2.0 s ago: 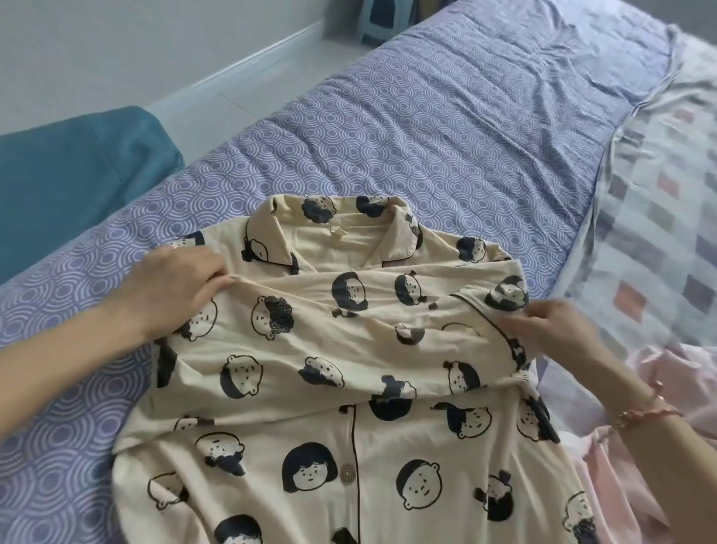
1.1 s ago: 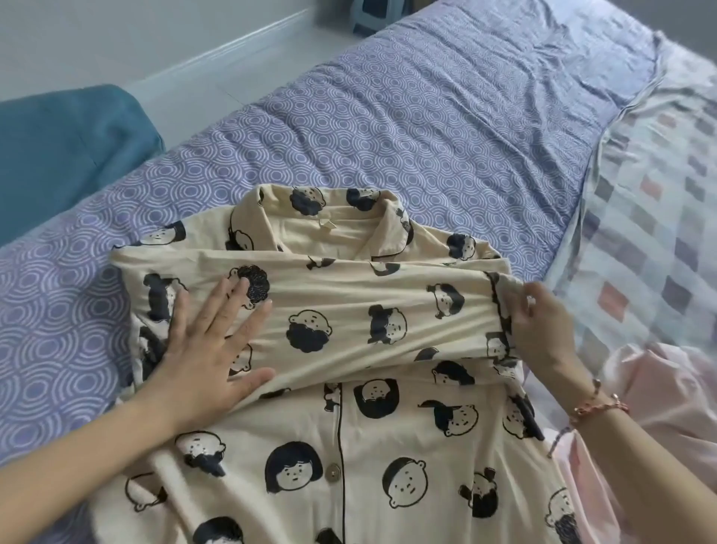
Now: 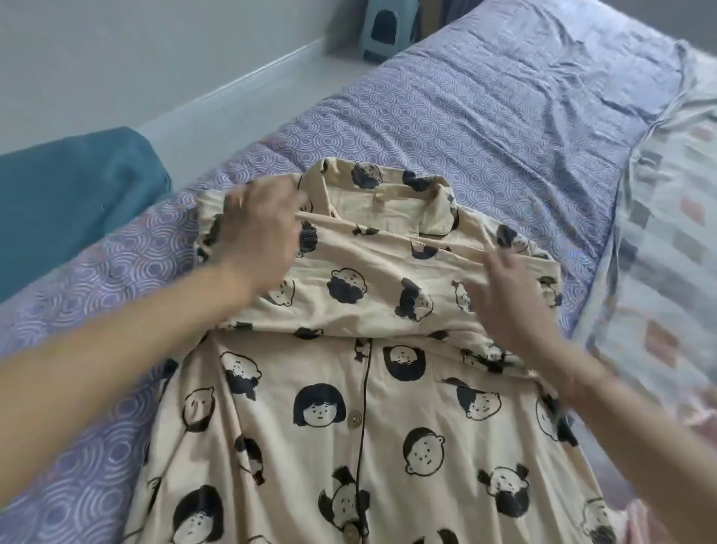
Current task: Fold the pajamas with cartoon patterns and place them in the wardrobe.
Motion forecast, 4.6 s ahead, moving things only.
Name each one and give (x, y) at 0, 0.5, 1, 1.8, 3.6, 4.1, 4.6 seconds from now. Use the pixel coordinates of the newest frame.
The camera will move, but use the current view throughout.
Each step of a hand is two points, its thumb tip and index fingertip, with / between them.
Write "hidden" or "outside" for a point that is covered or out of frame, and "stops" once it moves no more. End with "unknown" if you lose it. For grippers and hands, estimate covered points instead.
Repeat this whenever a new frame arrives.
cream cartoon-face pajama top: (367, 387) (387, 489) (386, 513) outside (374, 269) (368, 311) (343, 391)
left hand: (287, 228)/(292, 206) outside outside outside (197, 289)/(199, 325) (115, 297)/(112, 347) (162, 267)/(163, 298)
right hand: (471, 284)/(471, 262) outside outside outside (544, 305)/(552, 330) (600, 369)/(582, 399) (551, 343)/(557, 350)

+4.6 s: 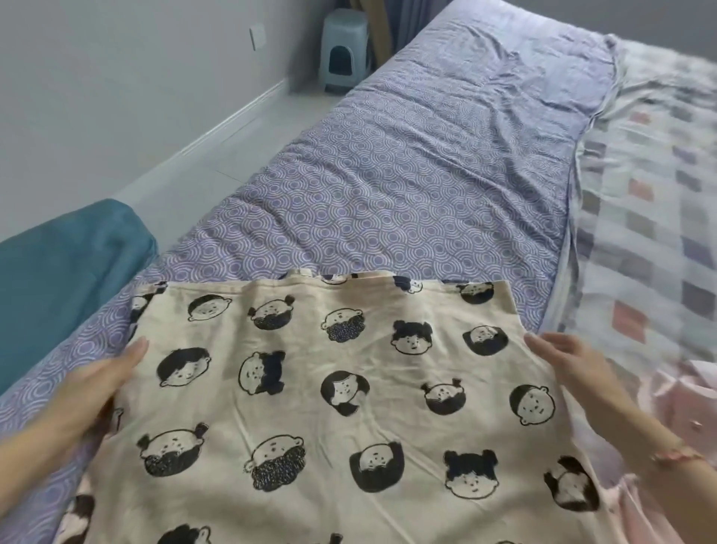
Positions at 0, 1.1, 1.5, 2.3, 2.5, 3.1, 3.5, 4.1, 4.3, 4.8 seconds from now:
cream cartoon-face pajama top: (342, 415) (343, 411) (343, 411) outside outside outside outside outside outside outside
left hand: (158, 328)/(164, 356) (334, 466)/(316, 393) outside/(295, 465) (364, 420)/outside outside outside outside outside/(144, 538) outside outside
right hand: (523, 337)/(533, 342) (394, 446)/(403, 371) (489, 539)/(439, 443) unknown

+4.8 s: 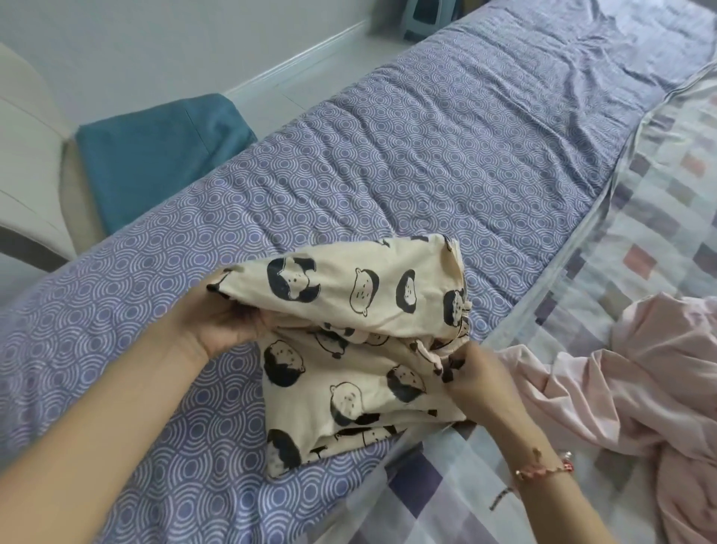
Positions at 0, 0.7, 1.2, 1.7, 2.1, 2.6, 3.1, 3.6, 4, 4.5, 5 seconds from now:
cream cartoon-face pajama top: (358, 342) (345, 347) (351, 371) (370, 371) (374, 370) (359, 358) (359, 358) (365, 356) (361, 362) (446, 360) hidden
left hand: (292, 271)/(318, 264) (284, 298)/(280, 289) (289, 382)/(305, 375) (287, 350)/(291, 349) (283, 279)/(281, 303) (268, 270)/(251, 260) (302, 311)/(283, 276) (359, 371)/(343, 327) (308, 334)/(291, 347) (340, 334)/(319, 336) unknown
right hand: (439, 365)/(447, 360) (430, 268)/(455, 245) (400, 348)/(435, 354) (507, 386)/(501, 384) (433, 260)/(449, 282) (418, 249)/(421, 232) (435, 284)/(457, 262) (426, 332)/(434, 335) (421, 318)/(423, 326) (520, 310)/(508, 318) unknown

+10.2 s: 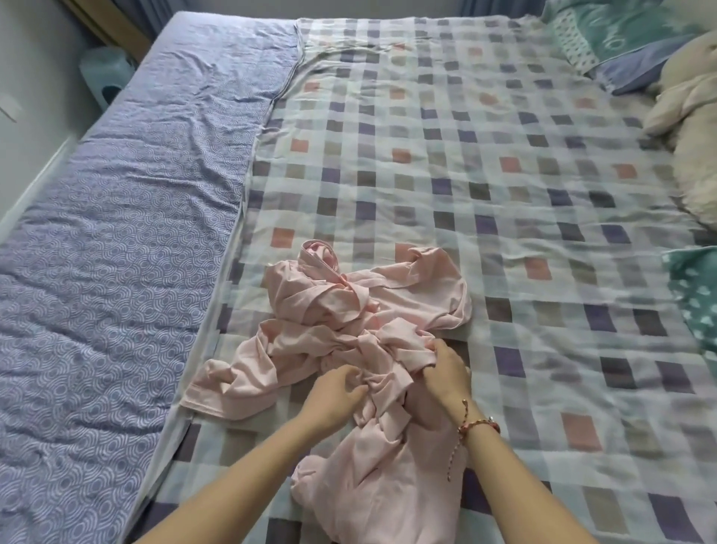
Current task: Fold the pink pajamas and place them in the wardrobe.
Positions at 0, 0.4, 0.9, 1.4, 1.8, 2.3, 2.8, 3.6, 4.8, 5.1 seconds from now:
pink pajama pants: (387, 460) (365, 429) (186, 438) hidden hidden hidden hidden hidden hidden hidden
left hand: (368, 388)/(361, 364) (344, 418)/(365, 395) (179, 292)/(184, 306) (106, 368)/(110, 277) unknown
right hand: (424, 362)/(420, 342) (339, 404)/(339, 402) (318, 409)/(324, 419) (377, 142)/(308, 223) unknown

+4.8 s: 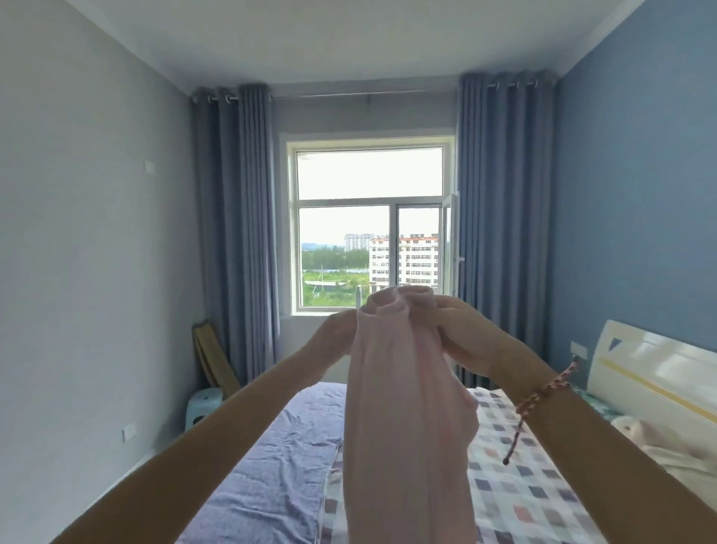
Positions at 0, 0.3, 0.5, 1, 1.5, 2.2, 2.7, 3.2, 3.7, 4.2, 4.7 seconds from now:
pink pajama pants: (407, 443) (420, 451) (409, 446) (334, 410) (285, 383) (232, 319) outside outside outside outside outside
left hand: (381, 314)/(386, 327) (378, 345)/(374, 371) (342, 318)/(347, 343) (319, 254)/(327, 267) (250, 250)/(255, 265) (197, 230)/(204, 223) outside outside outside outside outside
right hand: (402, 304)/(385, 309) (396, 308)/(398, 323) (401, 300)/(412, 321) (409, 296)/(421, 299) (323, 264)/(325, 280) (277, 251)/(277, 244) outside outside outside outside outside

